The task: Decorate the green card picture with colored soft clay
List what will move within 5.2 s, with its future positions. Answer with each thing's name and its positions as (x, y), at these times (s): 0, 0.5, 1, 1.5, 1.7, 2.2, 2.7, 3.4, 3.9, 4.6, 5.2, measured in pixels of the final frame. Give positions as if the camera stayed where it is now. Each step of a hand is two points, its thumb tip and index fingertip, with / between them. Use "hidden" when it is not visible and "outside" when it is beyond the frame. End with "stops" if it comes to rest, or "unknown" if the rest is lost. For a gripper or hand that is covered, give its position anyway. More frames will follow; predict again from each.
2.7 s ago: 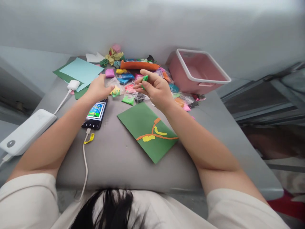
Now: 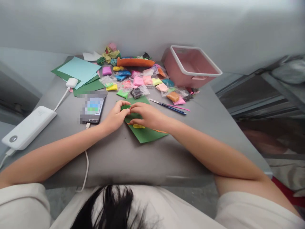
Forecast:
green card with clay branch picture: (142, 123) (139, 119) (139, 118) (139, 118) (139, 118) (140, 118) (141, 119) stops
clear bag of white clay: (149, 72) (149, 72) (149, 72) (149, 72) (149, 72) (149, 72) (149, 72) (145, 75) (137, 81) (136, 98) (135, 99)
left hand: (129, 111)/(129, 105) (129, 127)/(132, 112) (130, 131)/(130, 113) (130, 131)/(130, 114) (130, 131)/(130, 114) (127, 119)/(131, 121) (129, 123)/(135, 126) (131, 124)/(137, 124) (141, 93)/(137, 100) (142, 105)/(135, 111) (137, 105)/(134, 111)
right hand: (130, 122)/(127, 116) (141, 122)/(133, 122) (137, 132)/(130, 128) (141, 131)/(131, 130) (144, 128)/(132, 126) (160, 76)/(156, 76) (152, 69)/(157, 70) unknown

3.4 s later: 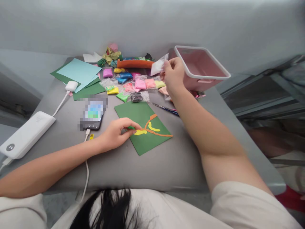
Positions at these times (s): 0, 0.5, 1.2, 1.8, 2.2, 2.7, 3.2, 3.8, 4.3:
clear bag of white clay: (147, 82) (141, 95) (138, 108) (138, 109) (138, 111) (138, 111) (141, 101) (138, 113) (137, 119)
left hand: (133, 131)/(139, 131) (144, 100)/(139, 107) (145, 112)/(137, 117) (140, 112)/(136, 117) (139, 117)/(137, 121) (136, 115)/(133, 123) unknown

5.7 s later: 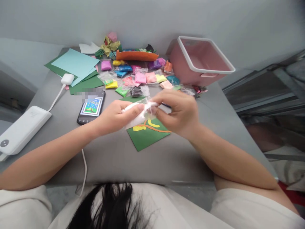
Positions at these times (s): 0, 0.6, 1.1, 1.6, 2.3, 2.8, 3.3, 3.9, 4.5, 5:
piece of green clay: hidden hidden (118, 99) (121, 102) (127, 108) (120, 102) hidden hidden hidden hidden
clear bag of white clay: (136, 114) (126, 105) (125, 107) (138, 110) (130, 93) (122, 91) (124, 97) (125, 102) (127, 105) (129, 104)
piece of white clay: (161, 107) (161, 86) (146, 95) (148, 110) (161, 85) (131, 101) hidden hidden (147, 101) (139, 102)
left hand: (144, 107)/(129, 122) (131, 107)/(123, 108) (124, 92)/(131, 89) (148, 112)/(142, 120) (133, 83)/(134, 97) (129, 89)/(127, 89) (139, 101)/(136, 111) (127, 108)/(121, 97) (127, 109)/(130, 96) (130, 110)/(130, 96)
right hand: (150, 103)/(151, 105) (158, 86)/(151, 85) (150, 95)/(143, 90) (139, 114)/(139, 110) (162, 87)/(157, 81) (140, 110)/(132, 107) (150, 105)/(140, 100) (136, 107)/(142, 105) (143, 102)/(140, 98) (138, 105)/(139, 100)

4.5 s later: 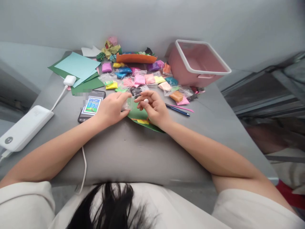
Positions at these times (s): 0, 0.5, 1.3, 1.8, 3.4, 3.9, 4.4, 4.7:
green card with clay branch picture: (141, 116) (141, 116) (141, 116) (141, 116) (141, 116) (150, 119) (138, 124) (133, 124)
clear bag of white clay: (127, 105) (129, 105) (129, 110) (132, 113) (157, 74) (145, 72) stops
piece of white clay: (146, 101) (138, 102) (135, 113) hidden hidden hidden hidden hidden
left hand: (127, 109)/(129, 97) (129, 110)/(130, 96) (133, 112)/(131, 100) (135, 106)/(130, 107) (114, 93)/(89, 89) (105, 104)/(94, 91) (125, 111)/(126, 105) (141, 122)/(138, 113)
right hand: (141, 102)/(139, 98) (137, 105)/(138, 100) (133, 113)/(127, 111) (137, 104)/(140, 101) (164, 71)/(159, 74) (156, 108)/(152, 102) (146, 124)/(141, 118) (127, 128)/(128, 115)

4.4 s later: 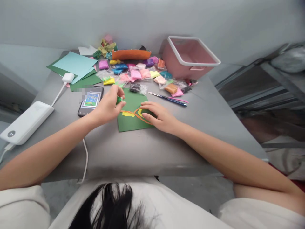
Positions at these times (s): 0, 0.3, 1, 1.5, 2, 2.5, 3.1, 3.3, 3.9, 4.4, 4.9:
piece of green clay: (120, 101) (122, 103) (127, 109) (132, 114) (136, 113) (134, 116) (138, 107) (133, 115) (136, 118) (138, 120) (128, 118)
piece of white clay: hidden hidden (134, 104) (132, 117) (142, 106) (130, 119) (143, 104) hidden hidden hidden hidden
left hand: (123, 103)/(123, 97) (138, 109)/(135, 103) (126, 106)/(126, 104) (134, 122)/(136, 107) (138, 122)/(135, 108) (137, 125)/(131, 107) (131, 113)/(130, 102) (134, 119)/(136, 107) (140, 123)/(133, 133) (137, 115)/(131, 128) (139, 120)/(136, 128)
right hand: (143, 114)/(139, 109) (125, 117)/(125, 105) (144, 103)/(137, 99) (133, 117)/(133, 111) (141, 102)/(143, 107) (132, 118)/(131, 117) (142, 107)/(136, 95) (134, 120)/(127, 107) (138, 122)/(140, 129) (135, 120)/(152, 125) (127, 131)/(123, 112)

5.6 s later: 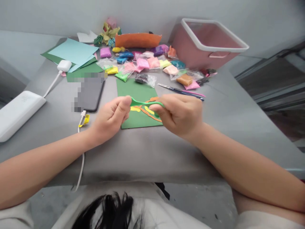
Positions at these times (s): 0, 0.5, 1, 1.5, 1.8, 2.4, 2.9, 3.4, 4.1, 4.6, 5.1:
piece of green clay: (144, 103) (138, 113) (141, 118) (148, 104) (141, 118) (166, 91) (138, 118) (150, 110) (141, 122) (141, 115) (153, 96)
left hand: (131, 97)/(122, 118) (146, 114)/(151, 128) (145, 130)/(146, 141) (145, 113)/(154, 117) (148, 119)/(141, 133) (128, 93)/(128, 113) (149, 119)/(141, 133) (147, 111)/(141, 123) (144, 109)/(143, 132) (146, 121)/(146, 114) (141, 110)/(139, 92)
right hand: (150, 107)/(163, 117) (142, 119)/(134, 106) (144, 120)/(159, 131) (146, 110)/(150, 97) (136, 121)/(133, 111) (159, 97)/(158, 101) (141, 123)/(132, 114) (160, 107)/(147, 108) (137, 128)/(134, 117) (146, 116)/(142, 122) unknown

